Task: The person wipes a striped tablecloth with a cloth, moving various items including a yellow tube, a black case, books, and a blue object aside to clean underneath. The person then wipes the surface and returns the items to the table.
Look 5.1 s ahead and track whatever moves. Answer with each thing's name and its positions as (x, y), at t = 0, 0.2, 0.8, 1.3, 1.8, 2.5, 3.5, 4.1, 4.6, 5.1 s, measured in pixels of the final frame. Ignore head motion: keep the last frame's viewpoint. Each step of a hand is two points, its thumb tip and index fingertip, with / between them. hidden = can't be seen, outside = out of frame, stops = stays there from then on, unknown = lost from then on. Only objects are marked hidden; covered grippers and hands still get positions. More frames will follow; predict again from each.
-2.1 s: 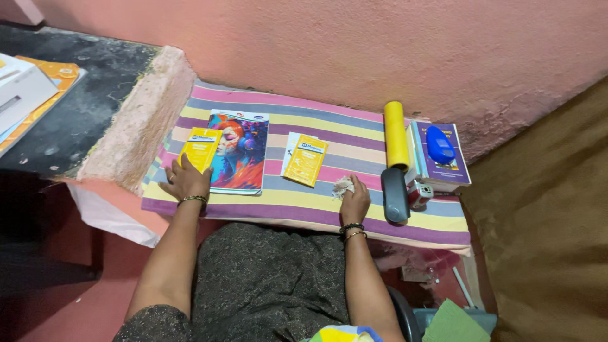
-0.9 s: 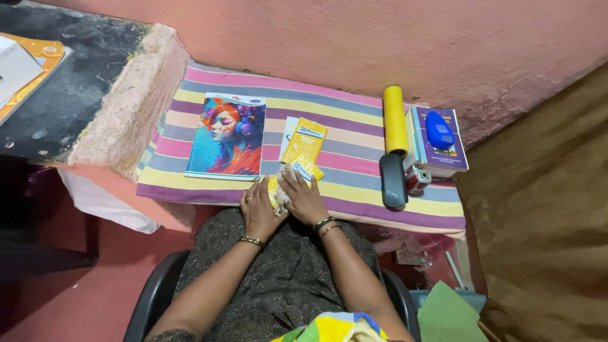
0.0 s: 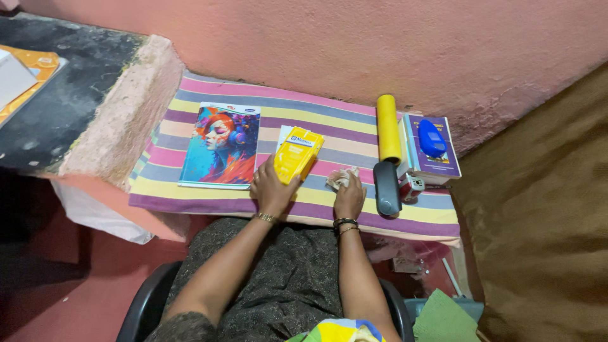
crumpled white cloth: (340, 178) (338, 177) (334, 183) (329, 183) stops
yellow packet: (295, 157) (299, 148) (289, 146) (284, 168) (281, 182) (264, 180) (437, 138) (439, 139) stops
yellow packet with white paper: (312, 146) (312, 146) (312, 145) (302, 159) (282, 154) (257, 165) (417, 138) stops
left hand: (298, 178)/(271, 156) (308, 165)/(279, 142) (296, 169)/(269, 144) (291, 197)/(260, 169) (281, 191)/(255, 156) (267, 191)/(266, 190) (265, 193)/(258, 180) (264, 193)/(256, 180) (261, 191)/(255, 180) (213, 177)/(179, 158)
right hand: (343, 185)/(349, 171) (342, 184)/(347, 172) (336, 186)/(343, 169) (287, 184)/(294, 170) (283, 190)/(293, 166) (284, 195)/(287, 179) (451, 149)/(447, 151) (454, 152)/(448, 154) (419, 137)/(433, 127) (310, 183)/(320, 169)

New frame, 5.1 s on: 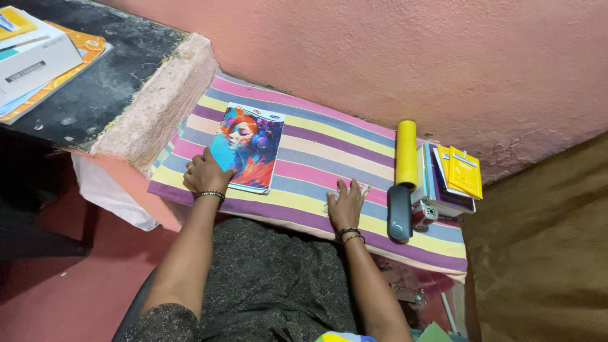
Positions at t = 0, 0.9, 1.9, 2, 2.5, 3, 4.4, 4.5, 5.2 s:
crumpled white cloth: (346, 195) (350, 198) (303, 132) (309, 133) (353, 156) (356, 197) (269, 172) (268, 167) (342, 154)
notebook with colorful portrait cover: (246, 148) (295, 170) (294, 168) (293, 167) (296, 171) (294, 162) (300, 173) (298, 171) (290, 170)
left hand: (234, 173)/(204, 149) (265, 174)/(257, 160) (261, 171)/(265, 167) (266, 181)/(264, 168) (266, 184)/(266, 169) (270, 171)/(269, 155) (277, 206)/(264, 175) (275, 215)/(261, 180) (281, 213)/(272, 185)
right hand: (327, 194)/(339, 182) (362, 194)/(366, 179) (275, 148)/(288, 131) (287, 145)/(303, 129) (338, 169)/(347, 159) (345, 208)/(348, 195) (262, 206)/(265, 187) (257, 201)/(260, 179) (318, 165)/(338, 152)

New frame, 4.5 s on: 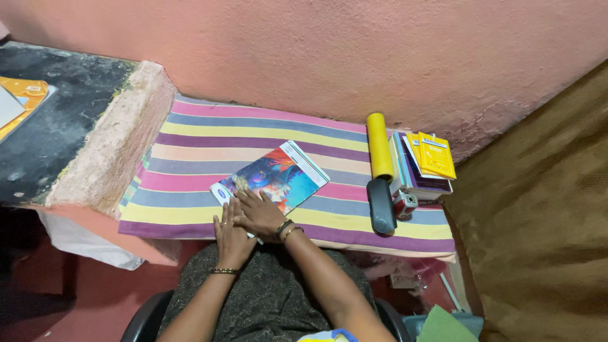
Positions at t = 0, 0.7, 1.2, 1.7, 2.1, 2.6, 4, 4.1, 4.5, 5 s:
crumpled white cloth: (241, 185) (317, 158) (328, 200) (297, 195) (301, 184) stops
notebook with colorful portrait cover: (272, 184) (262, 185) (257, 185) (241, 151) (260, 193) (268, 187) (274, 185) (274, 185) (261, 195) (264, 198)
left hand: (257, 232)/(236, 200) (261, 230)/(247, 202) (252, 216)/(249, 203) (196, 218)/(210, 201) (240, 227)/(245, 222) (242, 225)/(255, 227) (239, 227)/(258, 232) (241, 227)/(258, 232) (260, 220)/(249, 201) (257, 226)/(248, 205)
right hand: (234, 222)/(235, 198) (293, 173)/(311, 157) (309, 214)/(316, 205) (278, 216)/(289, 194) (290, 217)/(292, 206) (283, 219)/(290, 208) (297, 212)/(316, 194) (298, 211)/(313, 192) (291, 219)/(304, 207) (416, 169)/(445, 183)

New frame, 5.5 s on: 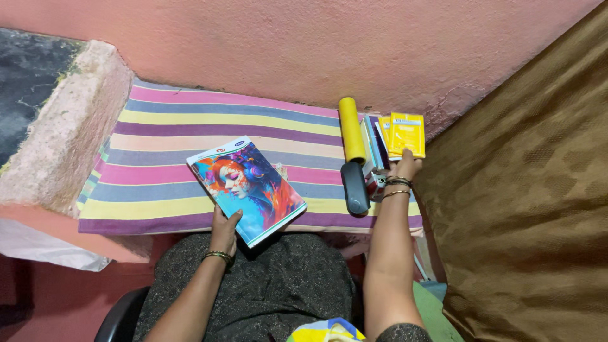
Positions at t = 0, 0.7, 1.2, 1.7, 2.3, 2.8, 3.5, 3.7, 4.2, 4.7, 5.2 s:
yellow packet: (408, 135) (247, 184) (252, 182) (251, 181) (242, 177) (244, 186) (243, 186) (248, 180) (365, 125) (399, 139) (402, 136)
yellow packet with white paper: (387, 133) (221, 186) (227, 183) (226, 184) (219, 180) (218, 187) (217, 186) (221, 177) (347, 122) (380, 135) (384, 133)
notebook with colorful portrait cover: (246, 190) (247, 190) (249, 190) (250, 188) (249, 188) (244, 193) (243, 192) (248, 183) (367, 131) (399, 143) (401, 141)
blue oval plastic object: hidden (392, 137) (391, 133) (369, 125) (245, 182) (244, 184) (241, 183) (247, 177) (366, 123) (399, 135) (402, 132)
left hand: (242, 211)/(229, 195) (242, 213)/(231, 197) (244, 214)/(232, 197) (243, 213)/(232, 197) (244, 212)/(234, 197) (242, 215)/(227, 196) (239, 213)/(219, 194) (224, 205)/(222, 194) (226, 211)/(230, 204) stops
right hand: (406, 146)/(410, 142) (270, 201)/(281, 185) (375, 142)/(396, 129) (362, 140)/(380, 132) (245, 203)/(261, 179) (304, 200)/(318, 189) (275, 220)/(285, 204) (281, 215)/(290, 200) (373, 174)/(390, 164) (408, 171)/(421, 164) (376, 153)/(395, 147)

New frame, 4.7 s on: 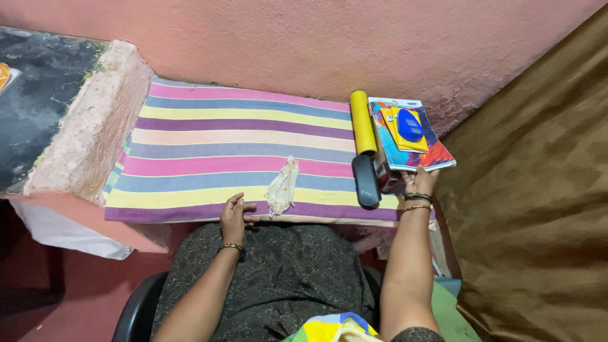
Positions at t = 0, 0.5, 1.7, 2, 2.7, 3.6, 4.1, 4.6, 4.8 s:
crumpled white cloth: (282, 187) (282, 187) (304, 171) (314, 153) (250, 116) (214, 210) (317, 159) (318, 145) (321, 132)
left hand: (240, 202)/(244, 195) (240, 201)/(243, 196) (187, 164)/(162, 149) (186, 163)/(165, 145) (145, 146)/(141, 139) (142, 147)/(146, 145) (169, 153)/(167, 155) stops
right hand: (419, 162)/(433, 155) (386, 144)/(405, 138) (298, 145)/(306, 135) (311, 136)/(321, 126) (246, 115)/(252, 104) (212, 203)/(208, 198) (285, 169)/(304, 155) (286, 156)/(306, 141) (292, 141)/(311, 128)

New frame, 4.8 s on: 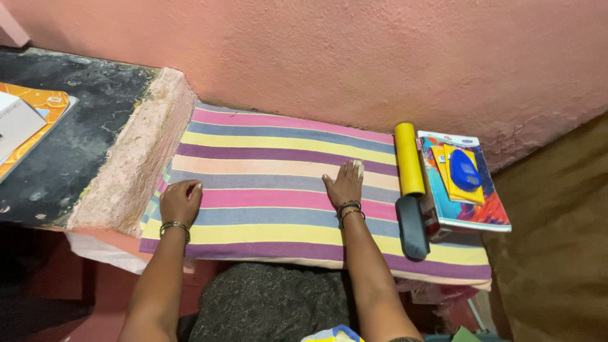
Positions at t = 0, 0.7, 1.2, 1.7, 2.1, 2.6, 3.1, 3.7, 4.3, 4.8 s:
crumpled white cloth: (356, 169) (373, 165) (367, 179) (322, 219) (279, 230) (286, 214) (256, 171) (223, 141) (195, 209) (265, 229)
left hand: (200, 186)/(198, 185) (197, 186)/(194, 184) (195, 183)/(192, 184) (195, 183)/(193, 183) (192, 184)/(190, 183) (196, 209)/(188, 187) (201, 212)/(192, 191) (201, 208)/(186, 181) (187, 202)/(171, 176) (191, 204)/(190, 194)
right hand: (325, 176)/(346, 163) (345, 164)/(370, 159) (361, 193)/(364, 185) (317, 237)/(325, 233) (284, 245)/(288, 234) (275, 237)/(293, 210) (255, 187)/(264, 168) (224, 153)/(226, 139) (184, 233)/(181, 218) (272, 238)/(274, 235)

